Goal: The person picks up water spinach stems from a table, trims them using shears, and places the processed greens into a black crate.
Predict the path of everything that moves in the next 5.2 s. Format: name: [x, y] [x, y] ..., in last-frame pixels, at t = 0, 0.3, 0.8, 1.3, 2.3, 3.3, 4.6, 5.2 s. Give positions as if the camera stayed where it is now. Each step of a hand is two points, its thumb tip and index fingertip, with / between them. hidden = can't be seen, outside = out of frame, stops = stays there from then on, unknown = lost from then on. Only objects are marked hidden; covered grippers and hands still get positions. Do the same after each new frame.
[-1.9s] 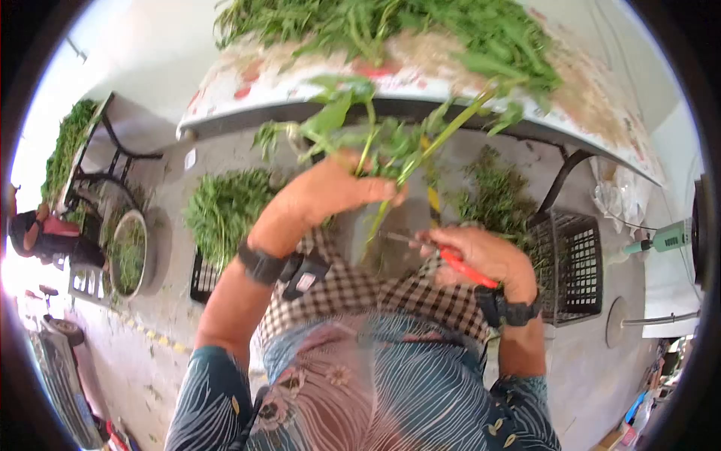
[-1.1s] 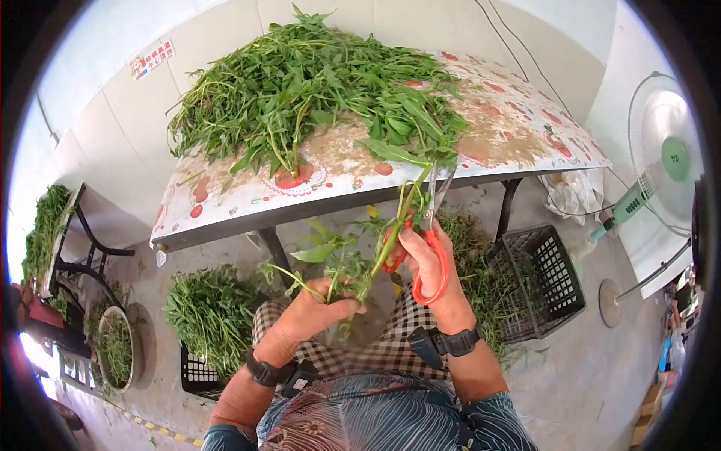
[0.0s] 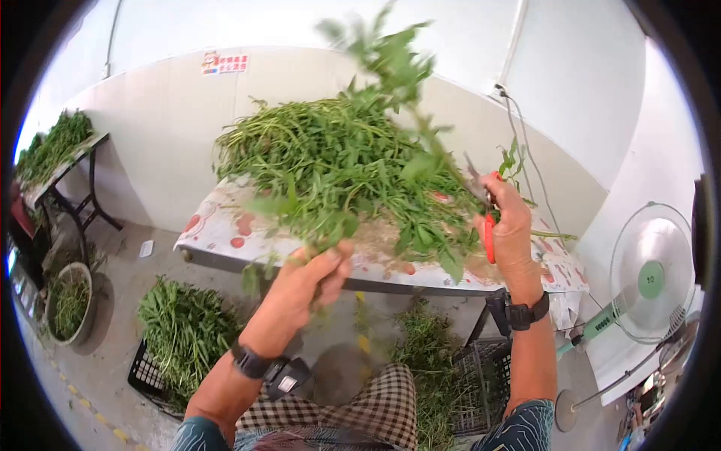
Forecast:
red-handled shears: [488, 212] [423, 246] [438, 247] [407, 299] [400, 285] [402, 288] [541, 297] [515, 293]
bunch of water spinach: [315, 231] [302, 241] [303, 234] [317, 241] [311, 253] [311, 246] [350, 237] [350, 239]
left hand: [337, 253]/[346, 249] [360, 244]/[362, 243] [349, 234]/[344, 235] [352, 241]/[355, 242] [354, 256]/[354, 259] [348, 257]/[347, 256] [370, 244]/[372, 239] [369, 246]/[372, 245]
right hand: [483, 211]/[483, 181] [423, 241]/[412, 224] [425, 236]/[434, 215] [407, 298]/[390, 298] [406, 282]/[388, 295] [407, 282]/[387, 295] [534, 290]/[542, 288] [508, 286]/[512, 279]

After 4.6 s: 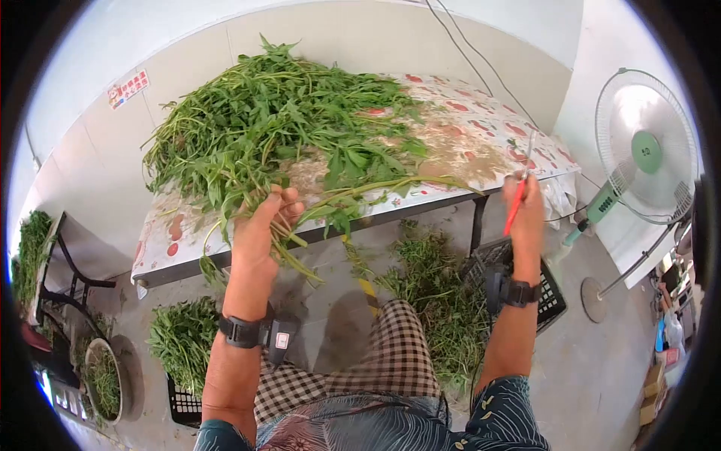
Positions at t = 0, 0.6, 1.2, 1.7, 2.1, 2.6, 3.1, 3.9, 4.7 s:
red-handled shears: [522, 188] [486, 192] [420, 238] [388, 289] [325, 324] [329, 330] [329, 329] [342, 328] [349, 323]
bunch of water spinach: [254, 197] [256, 199] [235, 236] [191, 283] [197, 312] [205, 315] [212, 313] [209, 314] [314, 311]
left hand: [277, 195]/[280, 188] [276, 198]/[282, 195] [253, 232]/[274, 222] [200, 279]/[213, 275] [224, 316]/[235, 303] [232, 314]/[242, 305] [242, 312]/[250, 304] [245, 318]/[257, 316] [320, 374]/[308, 347]
right hand: [510, 182]/[520, 177] [474, 185]/[479, 175] [402, 250]/[403, 222] [408, 298]/[367, 280] [330, 346]/[308, 317] [341, 326]/[309, 334] [337, 331]/[310, 332] [332, 328]/[327, 330] [325, 337]/[322, 319]

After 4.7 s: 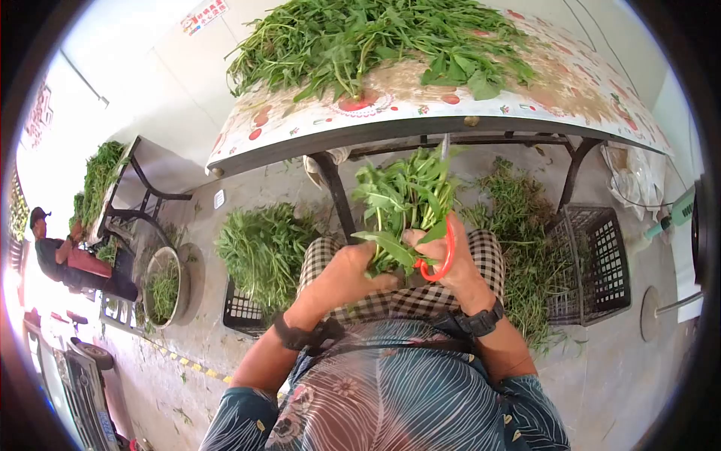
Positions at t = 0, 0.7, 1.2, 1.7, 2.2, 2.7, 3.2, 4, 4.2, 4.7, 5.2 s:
red-handled shears: [440, 225] [460, 230] [495, 243] [490, 240] [478, 234] [482, 236] [486, 237] [551, 223] [562, 105] [338, 66] outside
bunch of water spinach: [403, 209] [284, 218] [218, 248] [251, 252] [251, 243] [261, 242] [253, 238] hidden hidden hidden hidden
bunch of water spinach: hidden hidden hidden hidden hidden hidden hidden [307, 36] [307, 36] [299, 66] outside
left hand: [392, 284]/[387, 250] [280, 244]/[276, 242] [215, 268]/[214, 273] [269, 278]/[264, 276] [272, 262]/[265, 264] [278, 255]/[277, 265] [264, 261]/[268, 264] [318, 114]/[327, 116] [341, 72]/[349, 78] [296, 74]/[303, 75] [309, 76]/[316, 79]
right hand: [412, 236]/[411, 218] [451, 222]/[447, 217] [495, 226]/[488, 226] [488, 224]/[483, 225] [476, 215]/[473, 220] [481, 217]/[479, 221] [485, 222]/[480, 226] [551, 221]/[539, 218] [541, 106]/[545, 102] [331, 71]/[348, 64] outside

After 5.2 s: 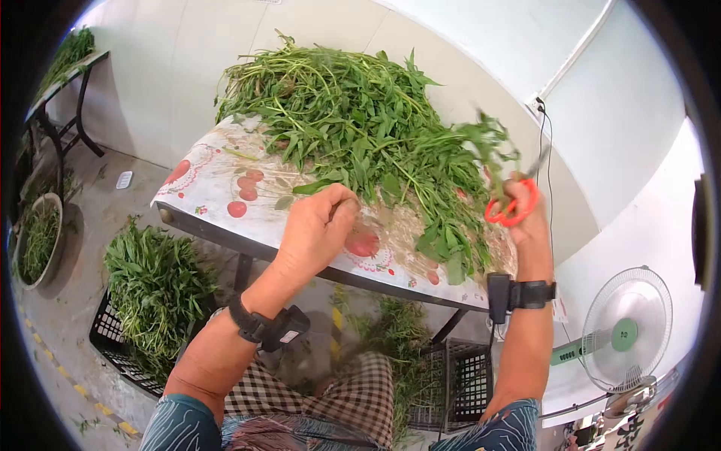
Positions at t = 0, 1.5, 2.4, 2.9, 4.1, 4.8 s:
red-handled shears: [519, 192] [435, 313] [384, 338] [398, 327] [418, 221] [463, 237]
bunch of water spinach: [487, 152] [376, 227] [375, 263] [364, 257] [336, 227] [393, 198]
left hand: [349, 203]/[350, 207] [363, 273]/[365, 268] [377, 289]/[375, 287] [336, 240]/[346, 239] [359, 223]/[368, 219] [397, 213]/[399, 212]
right hand: [510, 182]/[509, 177] [440, 320]/[406, 288] [387, 344]/[359, 326] [396, 327]/[376, 317] [417, 227]/[423, 206] [448, 232]/[457, 218]

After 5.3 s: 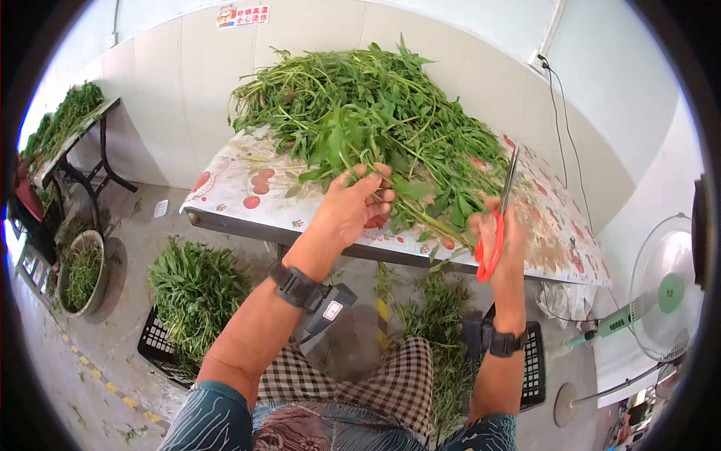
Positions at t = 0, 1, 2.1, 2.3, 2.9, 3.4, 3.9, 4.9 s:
red-handled shears: [498, 220] [527, 237] [538, 229] [536, 229] [514, 246] [497, 253] [487, 248] [455, 282]
bunch of water spinach: [358, 158] [341, 180] [358, 171] [362, 171] [341, 163] [331, 157] [318, 173] [336, 174]
left hand: [374, 173]/[381, 170] [357, 177]/[369, 169] [381, 176]/[378, 168] [376, 176]/[377, 167] [364, 166]/[378, 167] [370, 173]/[380, 171] [390, 188]/[396, 179] [394, 181]/[390, 181]
right hand: [484, 214]/[489, 205] [509, 232]/[523, 216] [519, 225]/[532, 207] [520, 225]/[531, 209] [504, 235]/[500, 231] [485, 249]/[488, 239] [482, 240]/[473, 230] [460, 283]/[432, 274]

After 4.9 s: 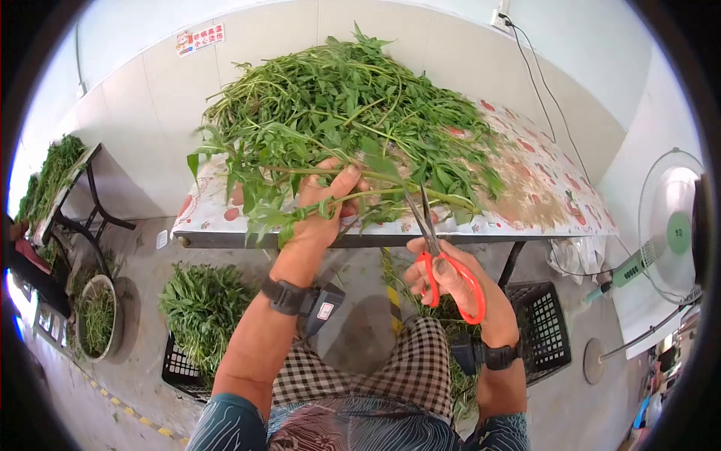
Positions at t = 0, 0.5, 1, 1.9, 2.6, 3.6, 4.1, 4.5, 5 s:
red-handled shears: [436, 255] [446, 258] [440, 257] [436, 242] [441, 202] [440, 201] [507, 215] [442, 265] [456, 287]
bunch of water spinach: [299, 171] [297, 174] [297, 175] [304, 168] [321, 173] [277, 229] [306, 227] [336, 236] [342, 252]
leafy water spinach sprig: hidden hidden hidden hidden hidden [408, 199] [480, 197] [410, 254] [431, 270]
left hand: [355, 166]/[354, 166] [357, 167]/[360, 166] [360, 171]/[364, 170] [363, 173]/[369, 175] [367, 182]/[375, 191] [345, 251]/[347, 247] [363, 254]/[362, 249] [398, 267]/[394, 256] [399, 286]/[400, 274]
right hand: [438, 256]/[415, 251] [449, 255]/[426, 254] [433, 259]/[422, 259] [425, 239]/[419, 249] [414, 200]/[425, 186] [450, 207]/[448, 182] [489, 218]/[495, 199] [421, 276]/[427, 252] [436, 291]/[444, 271]

